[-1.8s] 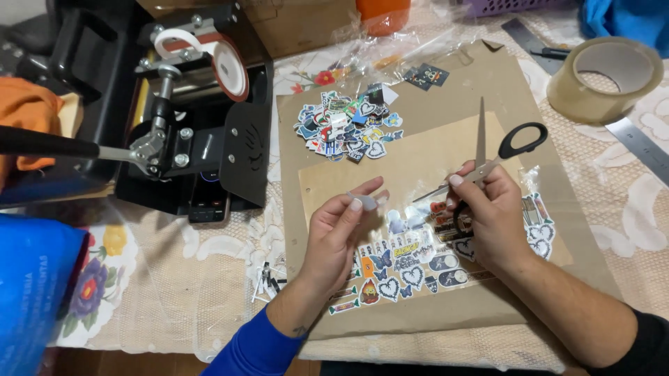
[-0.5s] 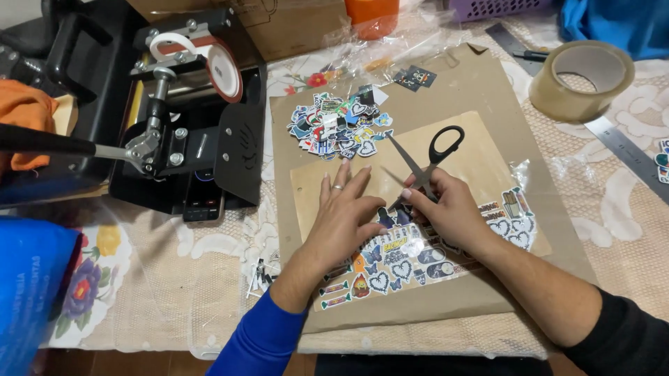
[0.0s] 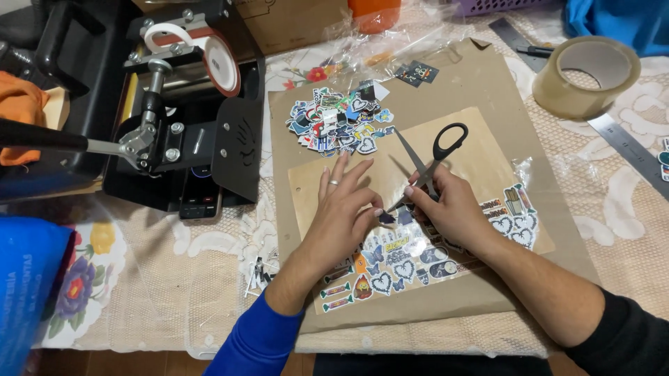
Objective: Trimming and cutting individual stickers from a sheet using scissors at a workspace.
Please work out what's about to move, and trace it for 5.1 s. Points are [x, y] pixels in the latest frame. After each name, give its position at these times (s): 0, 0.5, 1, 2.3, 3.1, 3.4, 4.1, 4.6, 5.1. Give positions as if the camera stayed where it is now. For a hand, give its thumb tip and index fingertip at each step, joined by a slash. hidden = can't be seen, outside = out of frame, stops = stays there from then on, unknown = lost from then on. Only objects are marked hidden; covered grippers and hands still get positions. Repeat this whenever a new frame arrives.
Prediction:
black-handled scissors: [426, 175] [421, 191] [435, 181] [448, 174] [430, 179] [456, 166] [479, 158] [448, 162] [436, 168]
dark die-cut sticker: [386, 217] [398, 212] [394, 203] [395, 204] [394, 205] [372, 196] [363, 174] hidden hidden
left hand: [381, 211]/[378, 212] [386, 212]/[396, 221] [384, 206]/[392, 195] [385, 205]/[398, 196] [384, 206]/[395, 200] [363, 196]/[379, 198] [351, 181]/[366, 178] [367, 174]/[367, 142] [406, 229]/[400, 202]
right hand: [407, 188]/[411, 184] [409, 209]/[409, 214] [416, 194]/[415, 193] [425, 181]/[429, 176] [419, 182]/[412, 181] [437, 171]/[439, 168] [451, 163]/[457, 163] [428, 176]/[432, 170] [418, 182]/[419, 175]

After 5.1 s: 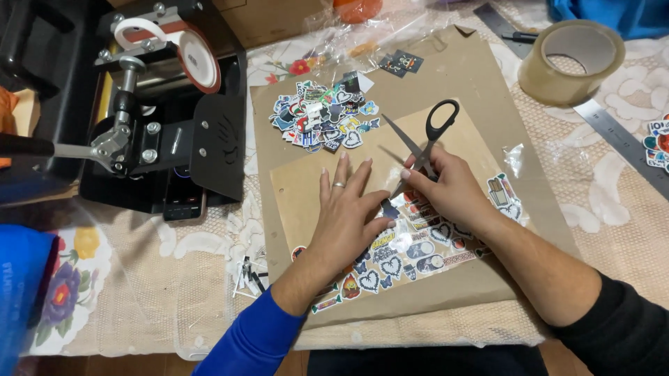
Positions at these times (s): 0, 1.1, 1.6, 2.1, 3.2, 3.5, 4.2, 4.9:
black-handled scissors: [422, 159] [466, 153] [454, 161] [445, 160] [443, 165] [428, 168] [425, 167] [445, 156]
dark die-cut sticker: [389, 209] [390, 204] [388, 202] [387, 200] [386, 191] [381, 194] [378, 193] [365, 189]
left hand: [394, 222]/[388, 195] [379, 216]/[381, 226] [374, 216]/[379, 226] [376, 216]/[381, 223] [377, 199]/[391, 192] [375, 198]/[387, 197] [369, 194]/[383, 190] [354, 192]/[369, 199]
right hand: [404, 174]/[406, 167] [441, 161]/[447, 156] [429, 172]/[436, 167] [421, 171]/[427, 168] [417, 175]/[422, 169] [410, 175]/[411, 173] [416, 167]/[411, 168] [420, 163]/[426, 160]

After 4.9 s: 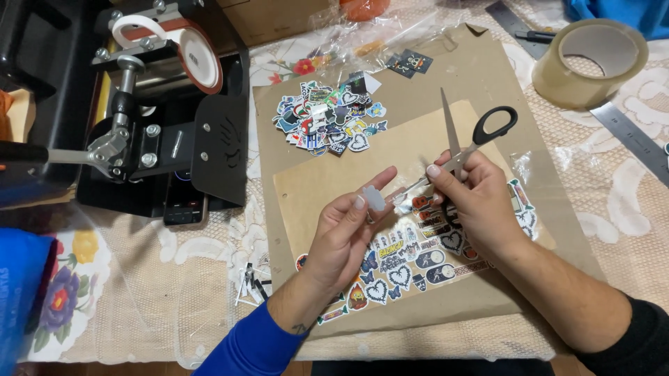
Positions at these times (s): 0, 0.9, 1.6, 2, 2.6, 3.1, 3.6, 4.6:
black-handled scissors: [457, 162] [463, 142] [432, 159] [433, 157] [431, 193] [434, 182] [481, 159] [474, 157]
small butterfly sticker: hidden [406, 208] [406, 208] [405, 209] [422, 229] [410, 202] [396, 193] [398, 196]
left hand: [362, 200]/[378, 207] [366, 169]/[371, 149] [408, 217]/[409, 200] [405, 208]/[404, 206] [412, 234]/[427, 259] [411, 210]/[412, 186] [395, 199]/[403, 187] [394, 197]/[404, 189]
right hand: [430, 169]/[436, 166] [445, 161]/[448, 153] [420, 178]/[419, 167] [419, 176]/[421, 168] [427, 215]/[425, 225] [421, 196]/[419, 201] [449, 170]/[454, 161] [447, 166]/[453, 162]

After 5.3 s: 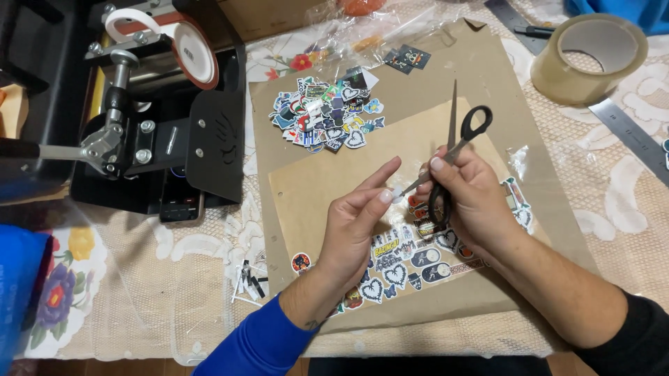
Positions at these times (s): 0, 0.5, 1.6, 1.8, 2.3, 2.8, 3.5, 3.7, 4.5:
black-handled scissors: [451, 156] [448, 156] [436, 178] [432, 184] [478, 164] [479, 178] [477, 180] [475, 181] [465, 168]
left hand: [392, 194]/[402, 188] [393, 197]/[403, 188] [403, 207]/[405, 199] [407, 212]/[410, 202] [385, 191]/[396, 177] [387, 192]/[397, 179] [389, 194]/[399, 186] [390, 197]/[400, 188] [392, 202]/[402, 193]
right hand: [436, 162]/[437, 160] [438, 155]/[433, 157] [409, 201]/[413, 196] [411, 205]/[413, 199] [433, 175]/[444, 169] [430, 179]/[445, 179] [432, 180]/[449, 178] [428, 182]/[446, 180] [427, 175]/[438, 174]

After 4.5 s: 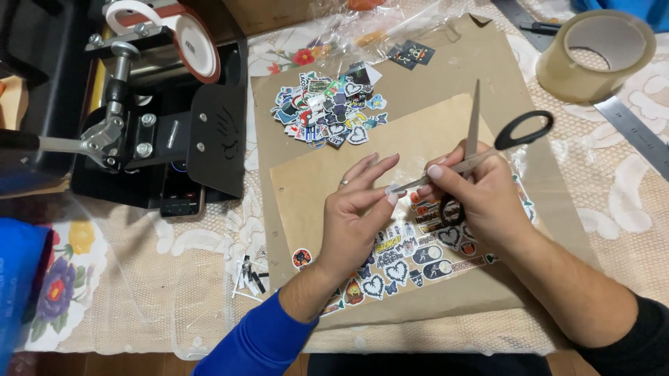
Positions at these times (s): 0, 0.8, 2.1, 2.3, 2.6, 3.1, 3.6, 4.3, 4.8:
black-handled scissors: [469, 163] [483, 164] [468, 166] [454, 165] [440, 171] [471, 155] [478, 151] [481, 136] [469, 138]
small butterfly sticker: [392, 190] [392, 190] [395, 193] [401, 194] [403, 195] [373, 172] [368, 170] hidden hidden
left hand: [395, 197]/[406, 188] [395, 197]/[404, 189] [399, 199]/[407, 188] [404, 202]/[410, 189] [404, 202]/[411, 190] [371, 180]/[386, 183] [367, 177]/[382, 180] [335, 114]/[338, 106] [413, 207]/[417, 193]
right hand: [431, 171]/[442, 170] [438, 169]/[454, 168] [427, 172]/[440, 171] [430, 166]/[431, 173] [424, 170]/[423, 183] [440, 157]/[457, 153] [442, 153]/[461, 150] [446, 160]/[461, 143] [447, 151]/[455, 140]

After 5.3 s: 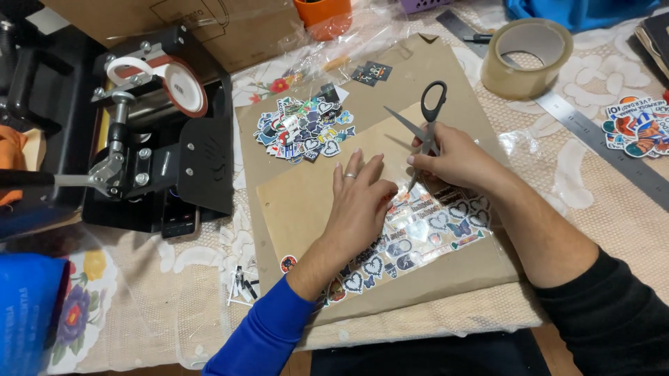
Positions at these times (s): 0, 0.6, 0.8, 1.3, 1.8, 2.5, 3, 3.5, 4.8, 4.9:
black-handled scissors: [428, 139] [425, 142] [426, 142] [427, 144] [390, 193] [399, 179] [429, 157] [419, 161] [396, 169] [396, 169]
elongated orange sticker: [400, 195] [404, 194] [403, 194] [395, 190] [381, 222] [372, 190] [362, 187] [369, 191] stops
left hand: [389, 203]/[394, 193] [400, 199]/[405, 189] [401, 193]/[401, 190] [392, 186]/[388, 188] [377, 231]/[384, 237] [367, 203]/[370, 191] [357, 200]/[361, 189] [361, 200]/[367, 190] stops
right hand: [410, 159]/[418, 148] [409, 163]/[418, 157] [407, 164]/[417, 158] [410, 163]/[420, 158] [378, 221]/[393, 229] [372, 195]/[379, 196] [395, 168]/[409, 152] [388, 175]/[401, 161] [384, 169]/[384, 178] [386, 166]/[383, 176]

